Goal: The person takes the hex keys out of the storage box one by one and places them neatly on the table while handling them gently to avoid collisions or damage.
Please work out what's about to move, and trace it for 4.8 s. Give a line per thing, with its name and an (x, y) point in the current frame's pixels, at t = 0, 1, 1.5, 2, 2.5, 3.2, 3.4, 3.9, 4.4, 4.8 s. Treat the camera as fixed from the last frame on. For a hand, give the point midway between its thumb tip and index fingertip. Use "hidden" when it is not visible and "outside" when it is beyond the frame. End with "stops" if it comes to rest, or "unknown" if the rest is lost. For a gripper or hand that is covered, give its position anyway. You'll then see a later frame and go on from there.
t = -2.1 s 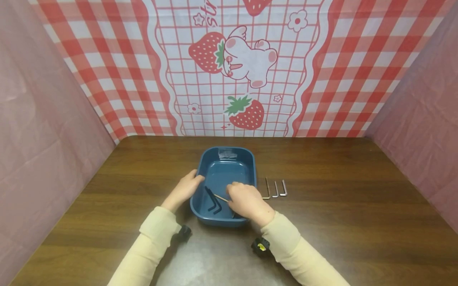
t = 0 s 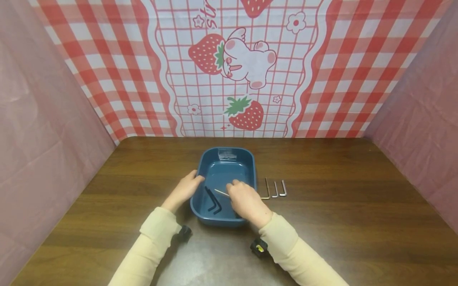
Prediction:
long silver hex key: (225, 195) (225, 188) (230, 179) (239, 171) (254, 166) (281, 164) (287, 165) (294, 170) (297, 176) (298, 180)
right hand: (236, 194) (233, 190) (238, 183) (247, 176) (260, 171) (287, 169) (292, 169) (298, 174) (302, 182) (303, 186)

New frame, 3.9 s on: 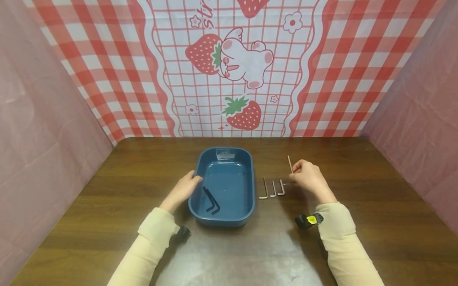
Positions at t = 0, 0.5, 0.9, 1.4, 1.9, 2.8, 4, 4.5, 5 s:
long silver hex key: (291, 169) (295, 175) (295, 180) (295, 183) (294, 184) (295, 184) hidden (295, 186) (295, 186)
right hand: (296, 174) (300, 181) (300, 185) (300, 187) (299, 187) (300, 189) (270, 172) (240, 180) (226, 189)

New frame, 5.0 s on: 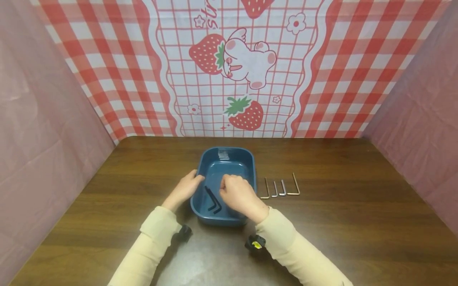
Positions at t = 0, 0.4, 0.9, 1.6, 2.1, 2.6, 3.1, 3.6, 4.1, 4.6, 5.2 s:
black hex key: (216, 201) (216, 201) (214, 198) (216, 198) (221, 197) (226, 188) (235, 180) (246, 176) (270, 169) (295, 165) (308, 172)
right hand: (228, 189) (227, 196) (224, 202) (227, 202) (233, 201) (236, 193) (244, 183) (256, 177) (281, 170) (302, 170) (312, 177)

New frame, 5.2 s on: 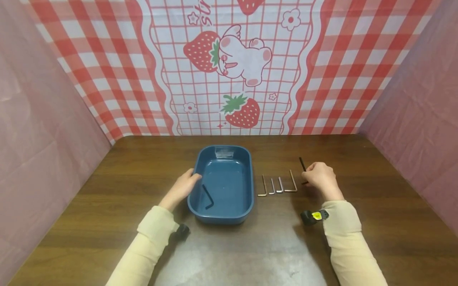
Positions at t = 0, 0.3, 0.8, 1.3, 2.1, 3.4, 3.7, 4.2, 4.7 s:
black hex key: (304, 169) (304, 174) (303, 179) (302, 180) stops
right hand: (308, 174) (308, 179) (308, 185) (309, 186) (299, 166) (237, 159) (229, 154) (217, 153) (213, 166)

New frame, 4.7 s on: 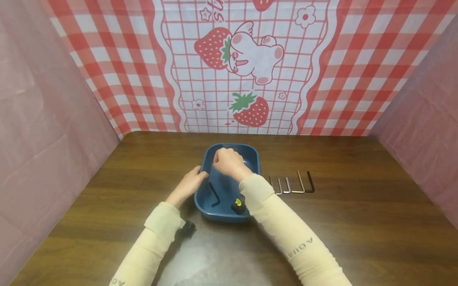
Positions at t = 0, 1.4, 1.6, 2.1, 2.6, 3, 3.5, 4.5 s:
black hex key: (216, 195) (224, 193) (224, 190) (224, 182) (227, 171) (235, 167) (259, 163) (314, 175)
right hand: (221, 165) (222, 185) (223, 182) (223, 175) (230, 167) (239, 160) (261, 157) (316, 168)

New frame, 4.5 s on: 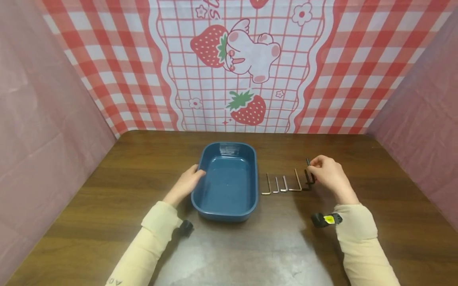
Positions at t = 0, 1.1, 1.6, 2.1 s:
black hex key: (311, 173) (321, 178) (319, 180) hidden
right hand: (313, 166) (323, 172) (322, 173) unknown

